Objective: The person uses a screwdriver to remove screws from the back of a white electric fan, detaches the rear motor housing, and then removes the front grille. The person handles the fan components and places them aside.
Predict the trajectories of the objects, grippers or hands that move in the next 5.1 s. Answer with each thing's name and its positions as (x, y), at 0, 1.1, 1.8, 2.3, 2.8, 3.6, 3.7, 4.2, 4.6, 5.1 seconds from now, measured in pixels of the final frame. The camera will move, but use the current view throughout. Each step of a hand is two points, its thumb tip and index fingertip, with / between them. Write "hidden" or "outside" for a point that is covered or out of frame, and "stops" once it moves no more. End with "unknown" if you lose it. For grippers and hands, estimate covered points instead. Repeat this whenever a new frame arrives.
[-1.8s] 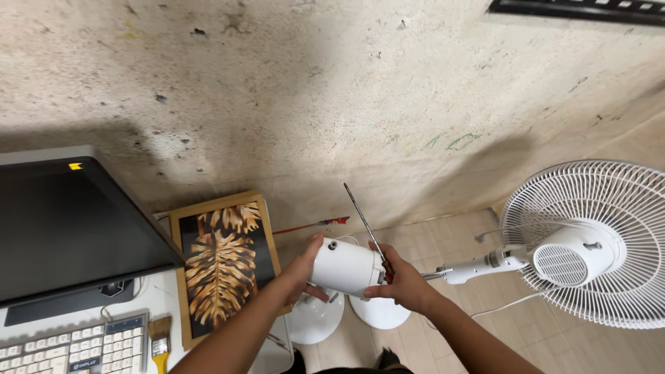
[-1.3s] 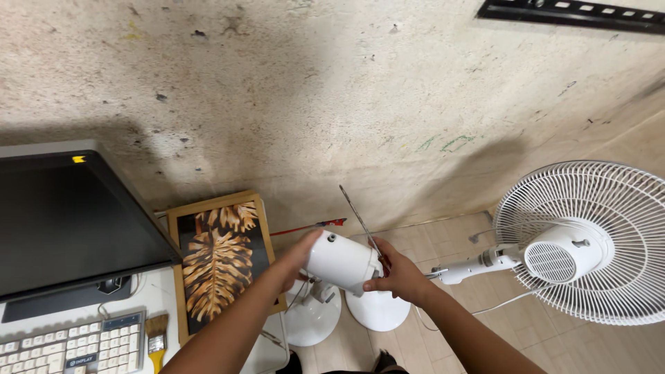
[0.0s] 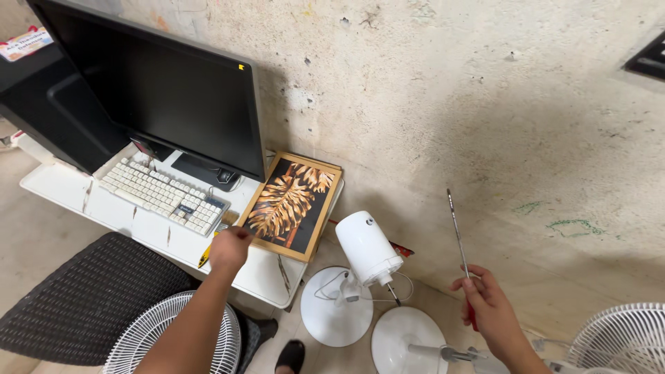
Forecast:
red-handled long screwdriver: (462, 260) (442, 337) (469, 366) (435, 341) (427, 330) (426, 328) (427, 329) (433, 328) (430, 332) (436, 327)
left hand: (251, 237)/(247, 236) (366, 262)/(371, 263) (410, 303)/(410, 296) (397, 283)/(403, 285) (389, 269)/(395, 270) (388, 268)/(393, 267) (388, 268)/(393, 268) (375, 262)/(350, 217) (389, 291)/(380, 214) (388, 293)/(378, 217)
right hand: (466, 281)/(462, 271) outside/(461, 357) outside outside/(453, 366) outside/(444, 351) outside/(447, 351) outside/(447, 351) outside/(452, 346) outside/(451, 362) (465, 371)/(466, 356)

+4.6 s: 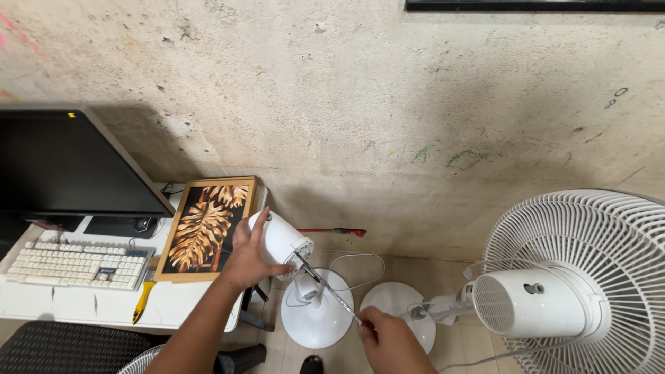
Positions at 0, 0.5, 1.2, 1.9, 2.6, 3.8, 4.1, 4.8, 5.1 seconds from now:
red-handled long screwdriver: (338, 297) (341, 291) (349, 290) (357, 286) (355, 287) (354, 279) (352, 278) (353, 263) (352, 266)
right hand: (361, 330)/(362, 317) (372, 320)/(374, 307) (381, 315)/(379, 314) (391, 312)/(389, 307) (392, 313)/(393, 305) (391, 304)/(393, 293) (397, 288)/(392, 297) (400, 268)/(400, 272) (397, 278)/(399, 280)

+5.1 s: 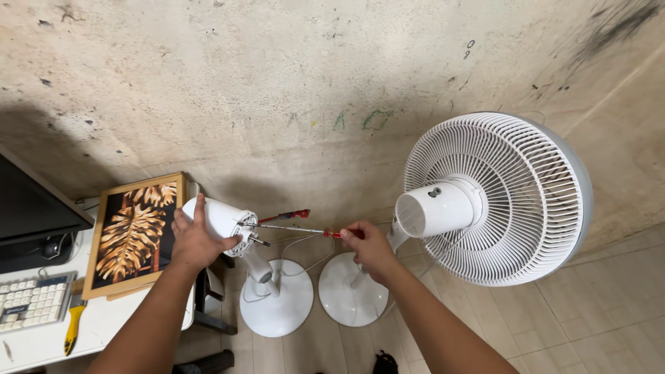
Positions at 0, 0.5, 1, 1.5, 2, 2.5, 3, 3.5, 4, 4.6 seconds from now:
red-handled long screwdriver: (300, 230) (301, 231) (299, 236) (298, 241) (297, 249) (293, 247) (291, 243) (293, 250) (297, 254) (294, 255)
right hand: (343, 231)/(346, 233) (338, 238)/(346, 234) (339, 236)/(342, 245) (331, 257)/(339, 255) (330, 250)/(331, 267) (320, 263)/(324, 264) (319, 257)/(326, 255) (313, 259)/(317, 271) (320, 265)/(322, 274) (315, 259)/(319, 278)

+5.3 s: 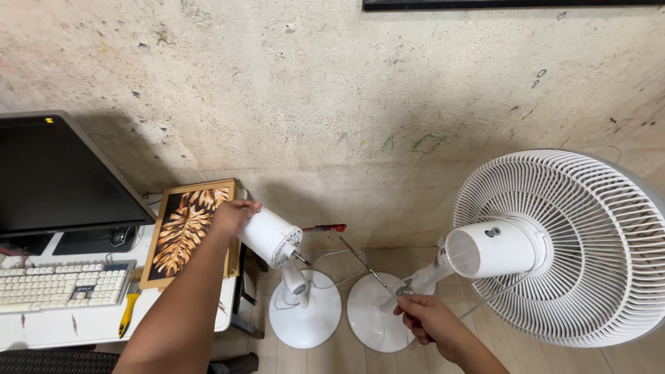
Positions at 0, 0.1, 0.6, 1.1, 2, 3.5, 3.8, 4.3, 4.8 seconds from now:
red-handled long screwdriver: (380, 280) (380, 280) (381, 278) (384, 279) (377, 267) (178, 309) stops
white stand fan with bare motor housing: (270, 236) (271, 234) (271, 234) (275, 236) (273, 234) (270, 238) (279, 234) (277, 239) (288, 241)
left hand: (262, 205)/(260, 206) (260, 205)/(259, 206) (266, 202)/(256, 205) (261, 202)/(257, 203) (236, 202)/(231, 211) (183, 319)/(176, 318) (246, 279)/(253, 277) (296, 254)/(292, 235) (265, 241)/(275, 233)
right hand: (401, 298)/(400, 313) (401, 299)/(399, 315) (401, 298)/(400, 314) (402, 299)/(401, 315) (392, 295)/(386, 296) (247, 236)/(275, 203) (252, 231)/(279, 208) (253, 241)/(276, 203) (256, 238)/(283, 201)

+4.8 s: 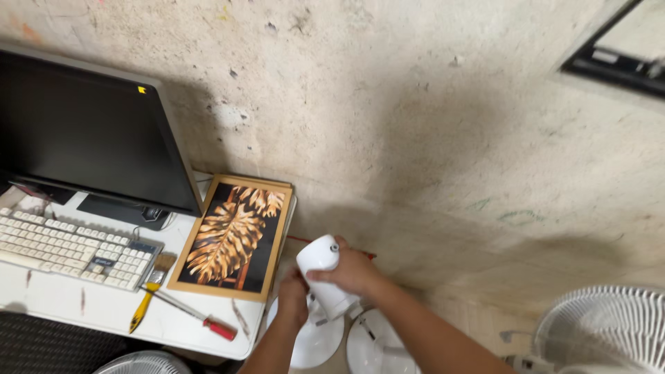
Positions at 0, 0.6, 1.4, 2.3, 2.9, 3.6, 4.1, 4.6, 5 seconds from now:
white power cord: (412, 358) (412, 358) (412, 358) (412, 358) (412, 358) (267, 312) (282, 303) (290, 241) (302, 255)
left hand: (303, 268)/(312, 259) (314, 248)/(318, 251) (330, 266)/(327, 267) outside (177, 373)/(183, 364) (181, 334)/(183, 325) (237, 332)/(239, 326) (263, 288)/(268, 282) (301, 272)/(290, 233)
right hand: (308, 277)/(338, 235) (330, 271)/(330, 261) (346, 270)/(332, 274) (375, 259)/(372, 250) (348, 349)/(351, 352) (296, 305)/(301, 304) (286, 280)/(293, 280) (273, 254)/(279, 243) (297, 229)/(290, 210)

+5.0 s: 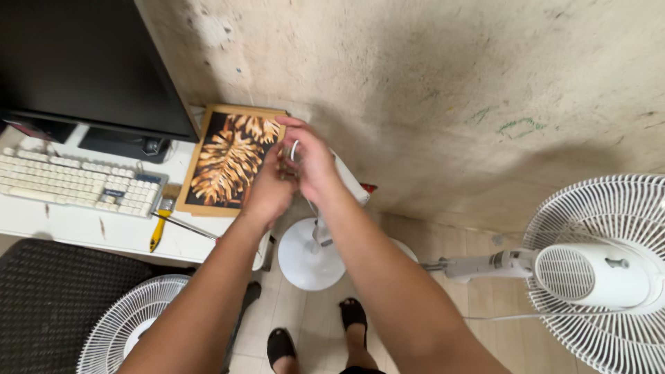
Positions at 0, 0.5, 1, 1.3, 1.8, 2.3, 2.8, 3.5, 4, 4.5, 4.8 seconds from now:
white power cord: (294, 152) (337, 85) (302, 187) (312, 181) (297, 214) (303, 213) (283, 231) (318, 199) stops
left hand: (297, 183)/(285, 147) (312, 132)/(305, 153) (225, 268)/(217, 261) (319, 240)/(299, 217) (261, 296)/(269, 300) (299, 252)/(284, 243) (205, 296)/(209, 291) outside/(74, 363) outside outside outside
right hand: (289, 134)/(282, 118) (383, 62)/outside (403, 121)/(408, 117) (357, 152)/(366, 153) (359, 157)/(360, 155) (344, 183)/(331, 172) (299, 191)/(285, 171) (223, 244)/(218, 233) (225, 240)/(224, 235) (154, 259)/(158, 244) (83, 280)/(91, 281)

